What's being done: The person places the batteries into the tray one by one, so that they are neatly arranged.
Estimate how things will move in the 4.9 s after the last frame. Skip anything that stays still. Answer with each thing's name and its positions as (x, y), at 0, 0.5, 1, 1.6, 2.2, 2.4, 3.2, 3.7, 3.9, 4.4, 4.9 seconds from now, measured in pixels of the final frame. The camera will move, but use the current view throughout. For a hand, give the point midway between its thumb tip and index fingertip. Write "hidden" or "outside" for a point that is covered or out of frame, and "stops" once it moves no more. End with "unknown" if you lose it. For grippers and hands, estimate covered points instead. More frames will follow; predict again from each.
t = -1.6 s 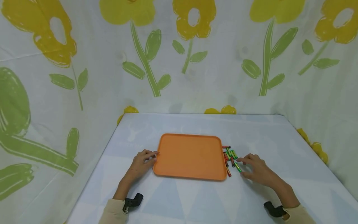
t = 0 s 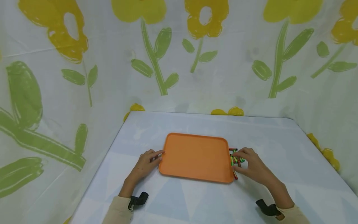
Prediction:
green battery: (232, 161) (221, 158) (210, 156) (199, 154) (188, 153) (184, 153) (174, 150) (169, 150) stops
right hand: (231, 163) (219, 161) (209, 159) (198, 157) (186, 156) (183, 155) (172, 153) (167, 153) (165, 154) (163, 153) (178, 146)

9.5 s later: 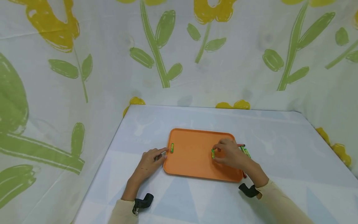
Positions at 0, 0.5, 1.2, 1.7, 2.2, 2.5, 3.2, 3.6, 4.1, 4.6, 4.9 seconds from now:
green battery: (213, 154) (207, 152) (202, 152) (197, 151) (193, 150) (191, 150) (184, 149) (180, 148) (177, 148) (174, 148) (174, 148)
right hand: (212, 157) (206, 156) (201, 155) (196, 155) (192, 154) (189, 153) (183, 152) (179, 151) (175, 152) (173, 151) (172, 151)

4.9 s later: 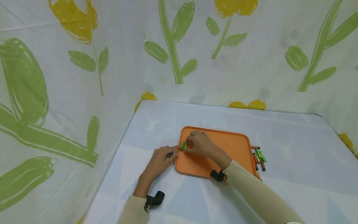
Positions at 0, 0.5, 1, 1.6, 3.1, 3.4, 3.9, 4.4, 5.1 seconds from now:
green battery: hidden hidden hidden hidden (260, 152) (260, 151) (254, 150) (242, 152) (224, 152)
right hand: (184, 150) (193, 144) (224, 149) (253, 154) (257, 155) (259, 153) (253, 154) (241, 155) (223, 154)

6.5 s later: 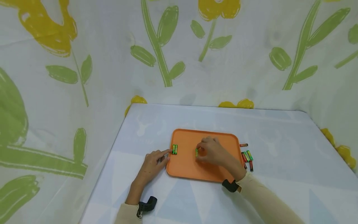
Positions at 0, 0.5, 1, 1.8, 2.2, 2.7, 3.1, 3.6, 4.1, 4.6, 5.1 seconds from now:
green battery: (197, 153) (190, 154) (185, 153) (179, 151) stops
green battery: (249, 155) (249, 155) (249, 155) (249, 155) (249, 155) (249, 155) (249, 155) (252, 155) (251, 153) (239, 154) (222, 154)
right hand: (195, 156) (188, 157) (184, 155) (179, 152) (204, 152) (241, 153) (251, 157) (251, 158) (250, 156) (237, 157) (222, 157)

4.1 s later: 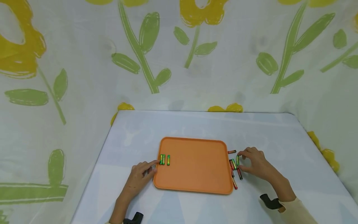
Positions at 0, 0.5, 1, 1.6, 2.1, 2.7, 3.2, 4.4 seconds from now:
green battery: (238, 161) (225, 162) (209, 163) (198, 163) (195, 164) (191, 166) (186, 166) (170, 163)
right hand: (237, 163) (224, 165) (209, 166) (198, 166) (194, 167) (190, 168) (184, 169) (169, 165)

